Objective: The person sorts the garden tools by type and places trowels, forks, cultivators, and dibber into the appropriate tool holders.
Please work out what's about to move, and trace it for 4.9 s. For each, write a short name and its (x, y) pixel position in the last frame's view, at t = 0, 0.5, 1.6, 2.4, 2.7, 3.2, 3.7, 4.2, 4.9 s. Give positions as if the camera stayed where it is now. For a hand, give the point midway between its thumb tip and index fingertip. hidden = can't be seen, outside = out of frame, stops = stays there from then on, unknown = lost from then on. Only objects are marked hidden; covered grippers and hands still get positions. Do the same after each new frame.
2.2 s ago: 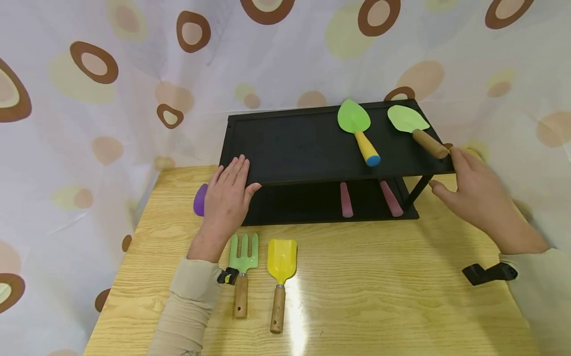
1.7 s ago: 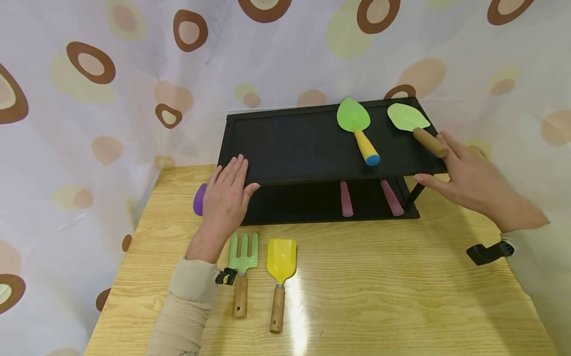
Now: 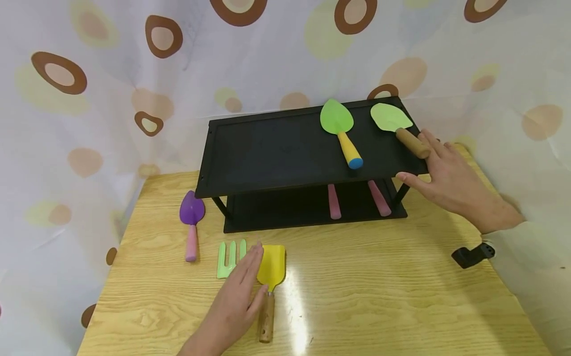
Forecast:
yellow shovel with wooden handle: (270, 287) (270, 287) (274, 283) (277, 260) (276, 244) (280, 237) (292, 244) (285, 223) (271, 169)
left hand: (272, 261) (286, 293) (279, 294) (283, 275) (283, 261) (282, 256) (287, 261) (277, 242) (273, 187)

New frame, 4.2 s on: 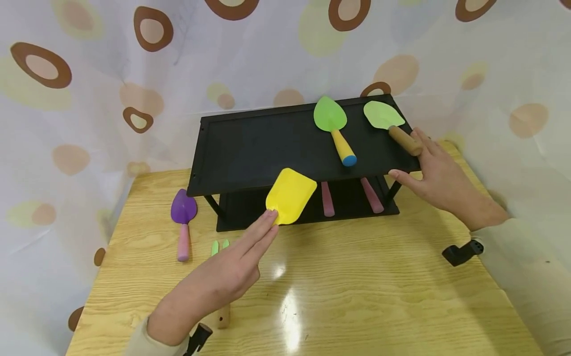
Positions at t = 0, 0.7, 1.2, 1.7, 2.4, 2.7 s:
yellow shovel with wooden handle: (279, 221) (265, 167) (270, 143) (275, 135) stops
left hand: (272, 240) (268, 185) (280, 159) (285, 155) (291, 148) (282, 149)

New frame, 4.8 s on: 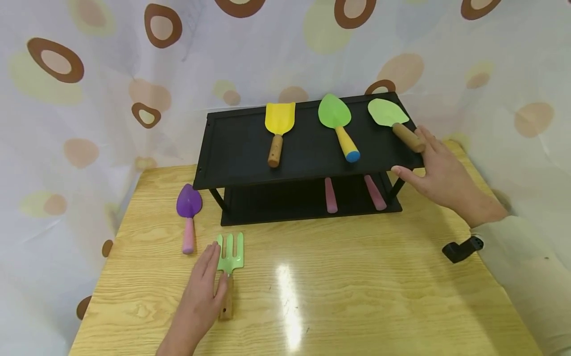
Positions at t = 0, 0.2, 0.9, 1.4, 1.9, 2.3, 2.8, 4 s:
green garden fork with wooden handle: (228, 271) (228, 271) (228, 271) (228, 270) (232, 269) (233, 268) (240, 255) (261, 207)
left hand: (232, 256) (235, 263) (244, 281) (243, 279) (241, 278) (241, 278) (247, 265) (268, 219)

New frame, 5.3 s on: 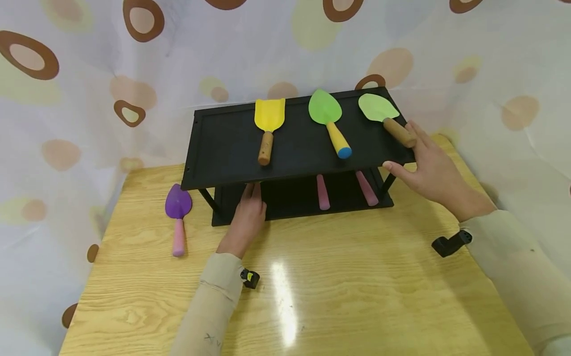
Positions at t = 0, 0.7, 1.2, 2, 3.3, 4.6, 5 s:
left hand: (268, 188) (276, 187) (277, 189) (264, 208) (190, 228) (192, 226) (189, 222)

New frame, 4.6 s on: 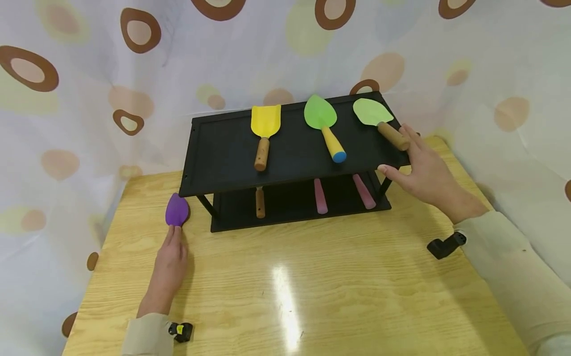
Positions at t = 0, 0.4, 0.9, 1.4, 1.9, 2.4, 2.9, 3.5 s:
purple trowel with pink handle: (176, 224) (172, 222) (163, 212) (158, 196) (162, 174) (185, 159) (202, 153) (206, 145)
left hand: (191, 231) (188, 228) (179, 221) (174, 209) (178, 191) (198, 178) (216, 169) (224, 161)

